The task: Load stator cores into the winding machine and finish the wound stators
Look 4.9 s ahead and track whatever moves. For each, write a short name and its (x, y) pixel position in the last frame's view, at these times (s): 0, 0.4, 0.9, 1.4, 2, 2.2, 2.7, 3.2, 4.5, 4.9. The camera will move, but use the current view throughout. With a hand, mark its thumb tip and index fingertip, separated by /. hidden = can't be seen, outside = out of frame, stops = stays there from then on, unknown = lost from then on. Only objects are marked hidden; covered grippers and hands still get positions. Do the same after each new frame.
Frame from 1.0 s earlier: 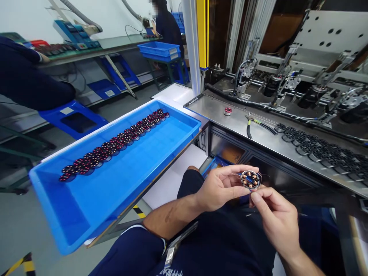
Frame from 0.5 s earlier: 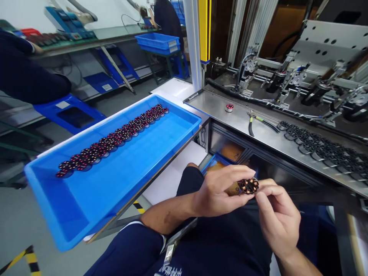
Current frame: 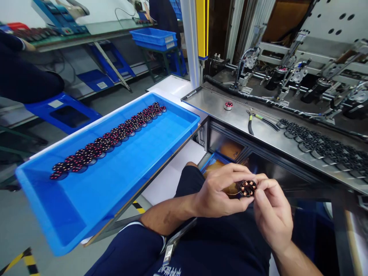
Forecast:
copper-wound stator: (248, 188) (245, 185) (241, 180) (244, 185) (245, 190) (243, 187) (245, 189) (252, 192) (258, 188) (257, 187)
left hand: (253, 198)/(259, 178) (250, 196)/(256, 176) (249, 195)/(250, 171) (250, 201)/(254, 177) (250, 207)/(256, 184) (249, 204)/(253, 180) (252, 210)/(255, 183) (260, 217)/(261, 185) (240, 196)/(240, 177) (255, 199)/(253, 184)
right hand: (258, 191)/(258, 193) (258, 192)/(264, 184) (255, 192)/(256, 187) (259, 192)/(258, 196) (257, 199)/(261, 195) (257, 200)/(259, 201) (254, 203)/(266, 191) (261, 201)/(263, 207) (270, 188)/(269, 193) (270, 195)/(270, 197)

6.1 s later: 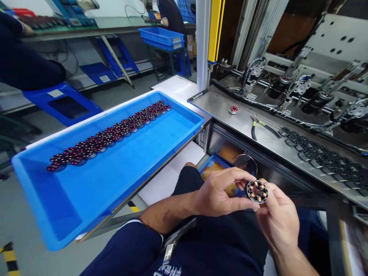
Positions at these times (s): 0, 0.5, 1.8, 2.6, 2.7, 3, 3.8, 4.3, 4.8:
copper-wound stator: (257, 192) (258, 196) (266, 194) (270, 202) (274, 204) (275, 191) (276, 190) (272, 182) (280, 189)
left hand: (260, 214)/(257, 183) (258, 212)/(264, 191) (259, 207)/(252, 180) (259, 177)/(275, 207) (265, 184)/(277, 209) (261, 186)/(256, 173) (282, 208)/(268, 176) (272, 200)/(268, 178) (270, 207)/(263, 162)
right hand: (264, 188)/(260, 202) (268, 188)/(261, 199) (284, 201)/(284, 205) (293, 203)/(291, 209) (292, 202)/(293, 208) (296, 194)/(297, 203) (298, 190)/(299, 201) (279, 193)/(272, 212) (276, 196)/(276, 182)

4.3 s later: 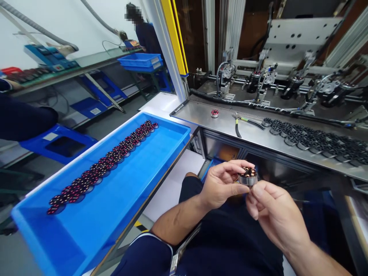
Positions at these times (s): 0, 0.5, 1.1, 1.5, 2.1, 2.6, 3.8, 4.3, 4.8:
copper-wound stator: (248, 177) (258, 181) (249, 184) (245, 186) (245, 191) (240, 201) (206, 168) (228, 174) (225, 176)
green-and-black wire cutters: (241, 122) (241, 122) (241, 122) (241, 122) (241, 122) (241, 122) (261, 130) (254, 200) (244, 200)
left hand: (250, 195)/(243, 174) (248, 202)/(239, 159) (255, 198)/(254, 173) (253, 201)/(252, 182) (249, 206)/(254, 176) (247, 213)/(257, 193) (209, 172)/(210, 163) (233, 185)/(231, 166) (232, 188)/(231, 168)
right hand: (254, 186)/(254, 205) (256, 189)/(254, 176) (256, 198)/(261, 185) (262, 192)/(263, 199) (261, 204)/(256, 205) (256, 204)/(254, 193) (263, 136)/(253, 133) (251, 219)/(248, 194) (242, 215)/(237, 192)

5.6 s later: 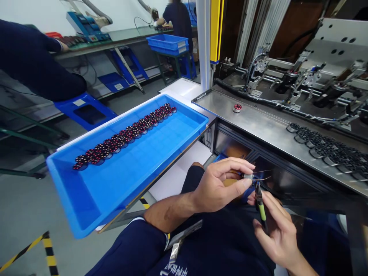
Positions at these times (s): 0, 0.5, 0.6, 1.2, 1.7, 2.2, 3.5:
green-and-black wire cutters: (260, 203) (260, 201) (260, 202) (263, 202) (260, 202) (282, 206) (264, 208)
left hand: (251, 184)/(253, 177) (252, 185)/(255, 179) (252, 186)/(255, 180) (252, 190)/(256, 182) (253, 192)/(256, 185) (248, 199)/(257, 176) (240, 185)/(252, 174)
right hand: (256, 217)/(256, 193) (258, 218)/(258, 195) (258, 220)/(257, 195) (260, 220)/(260, 193) (260, 218)/(259, 194) (273, 225)/(273, 199) (266, 242)/(254, 204)

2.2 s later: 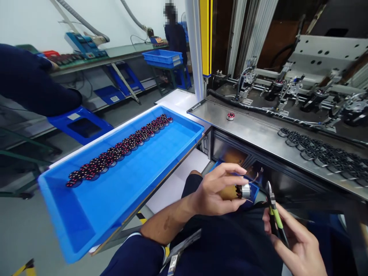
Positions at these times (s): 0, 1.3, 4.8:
green-and-black wire cutters: (274, 209) (262, 215) (250, 126)
left hand: (244, 205)/(250, 182) (236, 192)/(244, 180) (160, 140)/(160, 131)
right hand: (271, 229)/(269, 203) (264, 248)/(251, 210) (251, 129)/(255, 129)

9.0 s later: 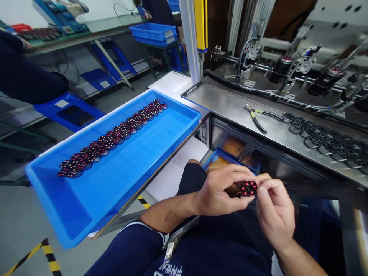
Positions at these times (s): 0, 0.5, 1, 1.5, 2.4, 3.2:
red-wound stator: (248, 189) (244, 187) (237, 180) (241, 186) (242, 189) (251, 194)
left hand: (255, 198)/(259, 180) (251, 197)/(254, 179) (244, 195)/(245, 173) (247, 202)/(248, 176) (248, 205)/(251, 180) (259, 217)/(258, 182)
right hand: (260, 188)/(260, 192) (256, 187)/(259, 187) (252, 192)/(252, 192) (259, 194)/(258, 198) (254, 206)/(257, 205) (264, 202)/(264, 206)

